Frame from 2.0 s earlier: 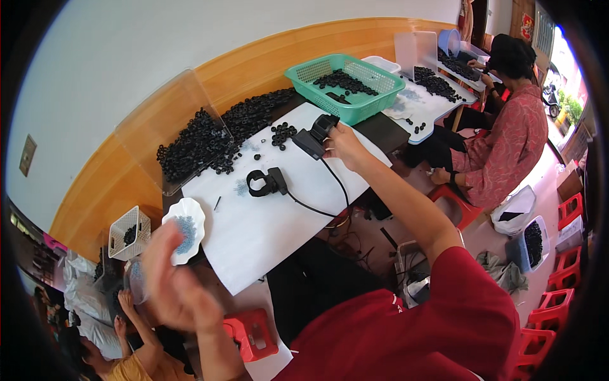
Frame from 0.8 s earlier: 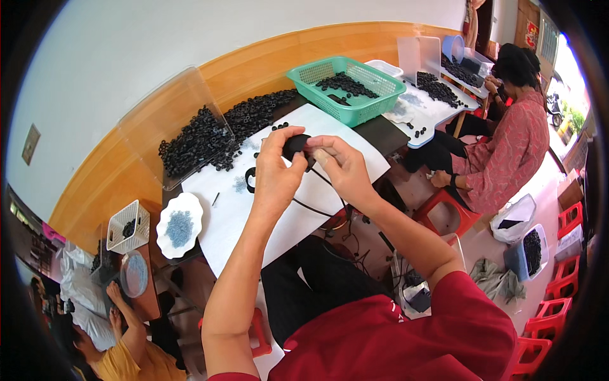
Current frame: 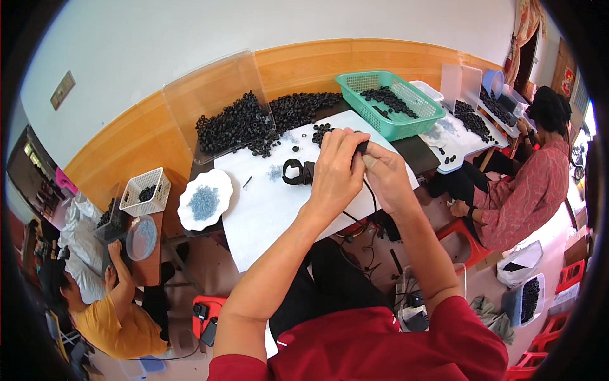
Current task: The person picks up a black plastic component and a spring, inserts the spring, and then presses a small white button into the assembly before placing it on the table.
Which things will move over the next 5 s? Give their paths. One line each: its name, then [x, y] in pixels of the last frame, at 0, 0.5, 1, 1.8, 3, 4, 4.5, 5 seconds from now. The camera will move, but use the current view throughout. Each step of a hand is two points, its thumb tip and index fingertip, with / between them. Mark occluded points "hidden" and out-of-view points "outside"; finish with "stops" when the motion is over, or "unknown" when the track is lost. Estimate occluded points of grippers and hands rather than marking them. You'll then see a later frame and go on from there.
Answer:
black wrist camera with strap: [362, 148] [361, 135] [354, 122] [359, 137] [354, 144] [350, 135] [357, 137] [371, 150]
left hand: [357, 156]/[365, 139] [351, 153]/[360, 133] [332, 130]/[325, 108] [359, 139]/[353, 129] [355, 143]/[350, 138] [351, 134]/[346, 130] [358, 138]/[351, 132] [372, 151]/[364, 142]
right hand: [362, 160]/[350, 151] [361, 154]/[349, 130] [368, 116]/[360, 91] [355, 110]/[349, 98] [348, 116]/[330, 98] [331, 103]/[353, 75] [339, 87]/[350, 84] [351, 73]/[355, 81]

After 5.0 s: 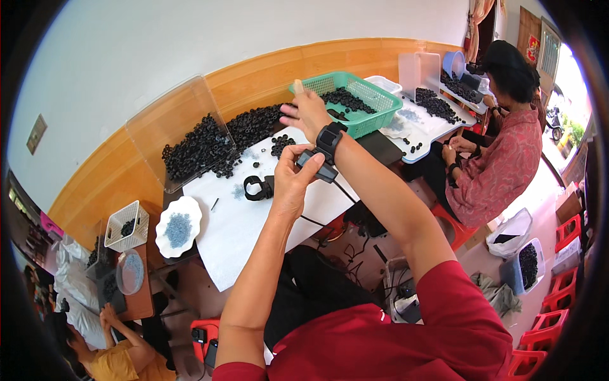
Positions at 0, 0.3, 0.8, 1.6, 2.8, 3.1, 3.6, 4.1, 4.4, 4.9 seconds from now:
black wrist camera with strap: [323, 155] [327, 163] [337, 157] [334, 178] [332, 214] [339, 215] [347, 211] [355, 214] [345, 214] [332, 228]
black wrist camera with strap: [259, 188] [259, 188] [259, 188] [259, 188] [265, 174] [267, 166] [248, 171] [236, 174] [247, 165] [250, 161]
left hand: [323, 157]/[315, 149] [325, 160]/[316, 154] [317, 161]/[317, 159] [334, 171]/[337, 181] [277, 174]/[274, 163] [278, 166]/[274, 155] [266, 163]/[252, 131] [269, 149]/[270, 125] [281, 145]/[281, 119] [264, 122]/[248, 104]
right hand: [296, 82]/[304, 88] [302, 87]/[295, 94] [313, 86]/[301, 94] [288, 126]/[287, 125] [286, 181]/[286, 173] [285, 173]/[290, 159] [280, 146]/[278, 163] [286, 138]/[285, 157] [288, 125]/[285, 145] [281, 136]/[274, 152]

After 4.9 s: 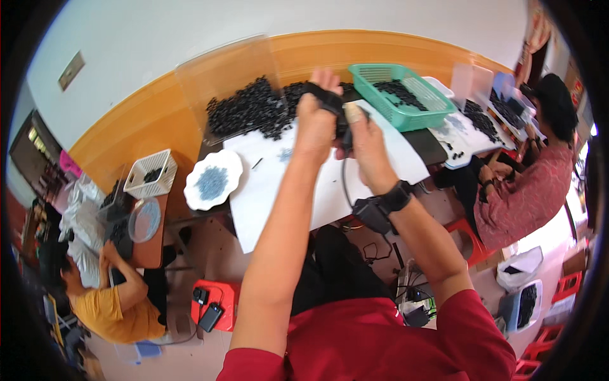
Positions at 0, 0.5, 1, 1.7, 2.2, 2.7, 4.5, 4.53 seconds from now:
black wrist camera with strap: [381, 208] [364, 208] [367, 208] [377, 204] [385, 222] [377, 226] [426, 156] [422, 145]
black wrist camera with strap: [337, 114] [332, 109] [329, 102] [322, 105] [225, 187] [201, 290] [183, 267] [185, 260]
left hand: [336, 88]/[319, 69] [322, 73]/[280, 47] [293, 50]/[286, 61] [260, 35]/[295, 37] [262, 80]/[262, 46] [185, 207]/[180, 209] [204, 183]/[201, 170] [214, 178]/[212, 163]
right hand: [350, 105]/[337, 120] [337, 101]/[324, 120] [338, 95]/[335, 109] [336, 100]/[334, 110] [305, 188]/[297, 166] [323, 231]/[295, 205] [330, 180]/[314, 146] [329, 155]/[315, 125]

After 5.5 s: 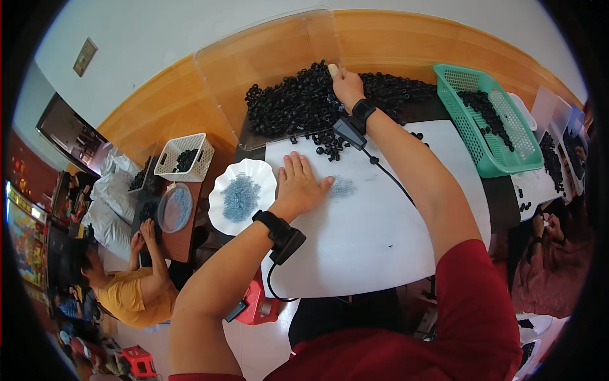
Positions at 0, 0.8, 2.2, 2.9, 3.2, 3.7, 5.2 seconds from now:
black wrist camera with strap: [354, 126] [357, 123] [357, 125] [372, 119] [380, 119] [395, 113] [415, 104]
black wrist camera with strap: [283, 238] [289, 230] [291, 218] [295, 203] [297, 198] [295, 188] [301, 190]
clear plastic bin of black parts: [278, 84] [284, 80] [286, 79] [295, 72] [301, 70] [310, 61] [323, 45]
left hand: [330, 179]/[299, 156] [332, 170]/[302, 148] [333, 162]/[305, 141] [311, 149]/[304, 136] [306, 145]/[303, 137] [303, 137]/[298, 127] [325, 127]/[318, 124]
right hand: [332, 71]/[333, 74] [341, 67]/[340, 73] [345, 70]/[344, 71] [353, 54]/[352, 70] [360, 54]/[358, 65] [371, 45]/[368, 54] [392, 30]/[392, 40]

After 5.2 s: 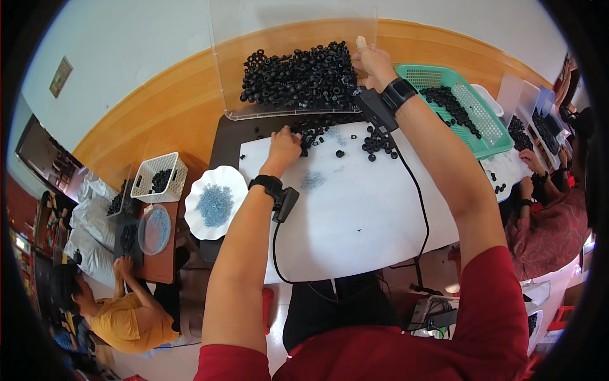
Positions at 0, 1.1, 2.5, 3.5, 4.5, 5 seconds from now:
black wrist camera with strap: [383, 105] [394, 109] [391, 115] [397, 112] [333, 121] [318, 130]
black wrist camera with strap: [280, 198] [289, 189] [280, 195] [294, 177] [270, 254] [252, 285]
clear plastic bin of black parts: [294, 55] [312, 54] [310, 64] [318, 61] [247, 83] [239, 93]
left hand: [298, 134]/[291, 132] [298, 127]/[285, 120] [294, 135]/[282, 125] [303, 128]/[305, 124] [291, 168]/[288, 154] [274, 197]/[270, 181]
right hand: [359, 36]/[359, 46] [371, 41]/[365, 51] [371, 50]/[366, 60] [373, 45]/[369, 57] [304, 60]/[301, 71] [288, 73]/[289, 76]

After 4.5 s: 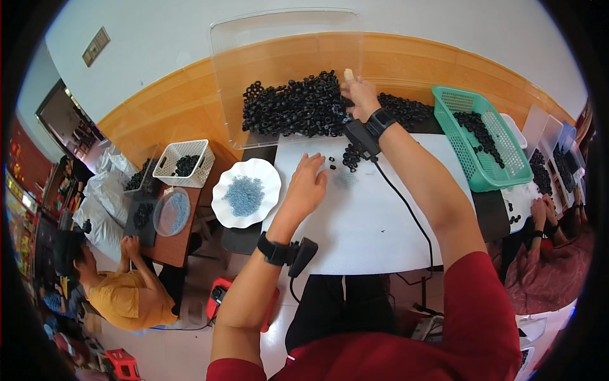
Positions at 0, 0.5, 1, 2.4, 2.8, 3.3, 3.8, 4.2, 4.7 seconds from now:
black wrist camera with strap: [367, 132] [351, 139] [351, 147] [451, 258] [450, 251] [445, 247] [447, 256] [448, 262] [474, 248]
black wrist camera with strap: [290, 254] [269, 282] [243, 292] [242, 311] [253, 299] [254, 296] [267, 299] [294, 277] [289, 281]
clear plastic bin of black parts: [288, 84] [279, 92] [279, 95] stops
left hand: [323, 173]/[321, 159] [304, 199]/[302, 182] [258, 200]/[255, 184] [246, 222]/[243, 210] [304, 263]/[315, 230] [293, 251]/[316, 228] [331, 264]/[332, 232] [402, 175]/[406, 158] [336, 199]/[341, 192]
right hand: [347, 69]/[343, 80] [329, 80]/[328, 83] [330, 82]/[331, 83] [408, 217]/[411, 194] [410, 208]/[411, 185] [408, 206]/[408, 183] [413, 213]/[411, 190] [412, 220]/[410, 196] [421, 215]/[420, 200]

